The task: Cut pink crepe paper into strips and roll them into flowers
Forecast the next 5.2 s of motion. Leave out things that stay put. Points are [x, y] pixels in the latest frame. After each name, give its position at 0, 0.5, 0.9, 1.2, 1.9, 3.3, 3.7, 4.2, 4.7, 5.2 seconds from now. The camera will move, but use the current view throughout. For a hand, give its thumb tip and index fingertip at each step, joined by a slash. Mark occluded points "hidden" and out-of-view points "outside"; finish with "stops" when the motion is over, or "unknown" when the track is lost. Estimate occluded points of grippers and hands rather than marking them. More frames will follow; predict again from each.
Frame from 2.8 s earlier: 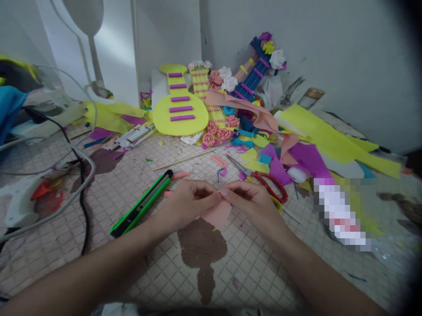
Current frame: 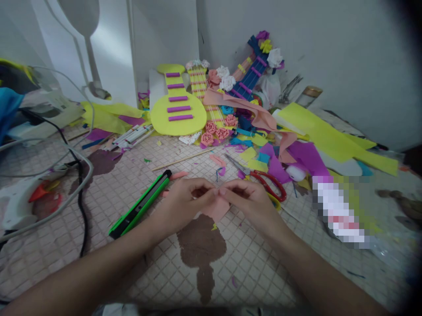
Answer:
small pink crepe paper piece: [218, 206] [218, 203] [218, 202] [217, 199] [219, 201] [220, 196] [217, 191] [214, 193] [215, 195] [216, 199]
left hand: [217, 191]/[217, 200] [216, 190]/[217, 196] [215, 189]/[215, 197] [212, 187]/[214, 194] [216, 200]/[205, 207] [222, 196]/[215, 201] [218, 190]/[214, 205] [217, 186]/[216, 205] [218, 190]/[210, 207] [219, 195]/[212, 211]
right hand: [221, 191]/[219, 195] [224, 189]/[222, 193] [225, 186]/[223, 190] [225, 187]/[222, 192] [222, 189]/[220, 189] [224, 185]/[224, 187] [225, 187]/[228, 187] [227, 190]/[222, 192] stops

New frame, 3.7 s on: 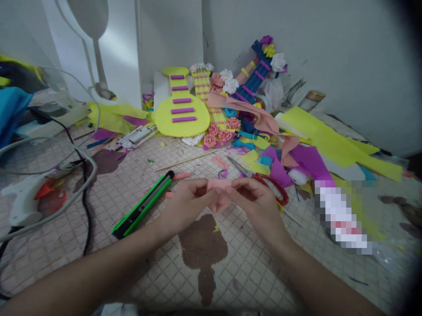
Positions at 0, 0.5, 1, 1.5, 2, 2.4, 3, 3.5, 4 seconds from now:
small pink crepe paper piece: [220, 193] [217, 195] [218, 197] [219, 201] [219, 202] [220, 203] [217, 201] [217, 200] [221, 201]
left hand: [221, 191]/[217, 207] [220, 188]/[218, 207] [221, 192]/[213, 209] [222, 197]/[214, 212] [222, 201]/[214, 215] [222, 201]/[214, 215] [217, 198]/[206, 210] [221, 197]/[211, 210] [221, 192]/[217, 192]
right hand: [228, 189]/[231, 189] [230, 193]/[225, 194] [226, 191]/[223, 190] [224, 191]/[222, 192] [224, 192]/[223, 194] [223, 193]/[222, 194] [222, 192]/[221, 199] [222, 192]/[220, 194] [224, 191]/[223, 195]

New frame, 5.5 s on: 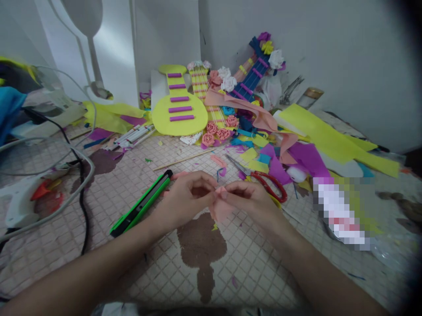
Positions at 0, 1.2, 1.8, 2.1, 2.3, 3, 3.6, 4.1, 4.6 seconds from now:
small pink crepe paper piece: [221, 205] [220, 211] [220, 211] [220, 211] [220, 211] [222, 202] [216, 203] [213, 198] [220, 211]
left hand: [221, 194]/[220, 191] [217, 194]/[221, 199] [219, 195]/[221, 189] [219, 197]/[222, 188] [220, 196]/[223, 189] [215, 193]/[217, 200] [208, 194]/[208, 197] [213, 189]/[213, 191] [210, 209]/[215, 203]
right hand: [220, 193]/[219, 196] [222, 195]/[220, 199] [221, 194]/[216, 196] [220, 193]/[217, 197] [221, 192]/[219, 198] [226, 185]/[224, 190] [224, 190]/[222, 184] [226, 195]/[218, 198] [231, 210]/[225, 207]

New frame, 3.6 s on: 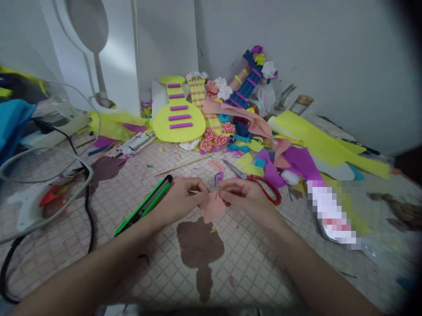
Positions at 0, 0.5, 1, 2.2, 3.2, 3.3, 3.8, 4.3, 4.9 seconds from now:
small pink crepe paper piece: [214, 205] [210, 202] [217, 214] [218, 213] [224, 216] [224, 216] [224, 212] [222, 211] [221, 209]
left hand: [206, 198]/[206, 200] [210, 192]/[210, 195] [207, 212]/[212, 206] [214, 222]/[215, 212] [223, 218]/[223, 219] [223, 218]/[222, 217] [223, 218]/[223, 220] [224, 217]/[223, 224] [220, 215]/[220, 224]
right hand: [221, 193]/[219, 188] [222, 198]/[215, 201] [228, 213]/[222, 209] [229, 218]/[224, 219] [228, 213]/[229, 219] [228, 214]/[229, 220] [228, 210]/[228, 216] [227, 213]/[226, 218] [226, 213]/[226, 219]

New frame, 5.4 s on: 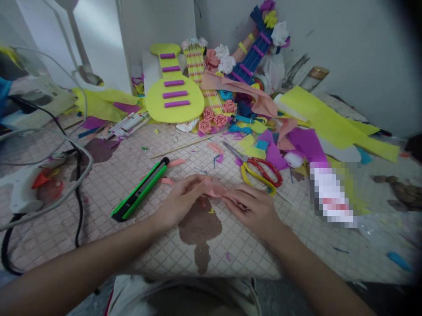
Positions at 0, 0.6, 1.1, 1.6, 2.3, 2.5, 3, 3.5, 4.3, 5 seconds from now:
small pink crepe paper piece: [214, 187] [210, 186] [206, 189] hidden hidden hidden [206, 191] [204, 190] [209, 188] [211, 187]
left hand: [211, 182]/[215, 184] [209, 182]/[208, 180] [204, 184]/[209, 176] [235, 201]/[227, 208] [247, 203]/[242, 199] [244, 199]/[234, 206] [196, 142]/[186, 158] [192, 189]/[194, 190] [205, 201]/[203, 194] [207, 197]/[208, 196]
right hand: [226, 200]/[219, 197] [251, 180]/[245, 165] [245, 198]/[230, 177] [251, 224]/[213, 195] [277, 223]/[222, 188] [281, 219]/[225, 188] [246, 186]/[245, 200] [218, 196]/[213, 197] stops

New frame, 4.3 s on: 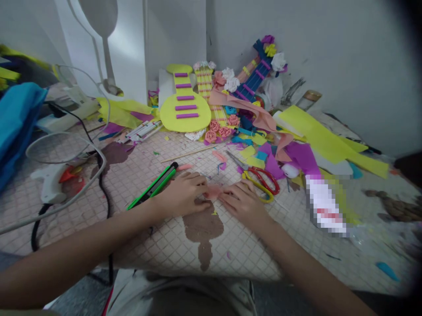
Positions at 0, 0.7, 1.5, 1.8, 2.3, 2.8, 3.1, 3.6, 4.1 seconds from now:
left hand: [210, 202]/[208, 197] [211, 199]/[212, 199] [215, 198]/[212, 199] [216, 197]/[210, 198] [215, 195]/[207, 199] [215, 196]/[207, 199] [212, 194]/[207, 196] [210, 194]/[208, 191] [207, 194]/[207, 192]

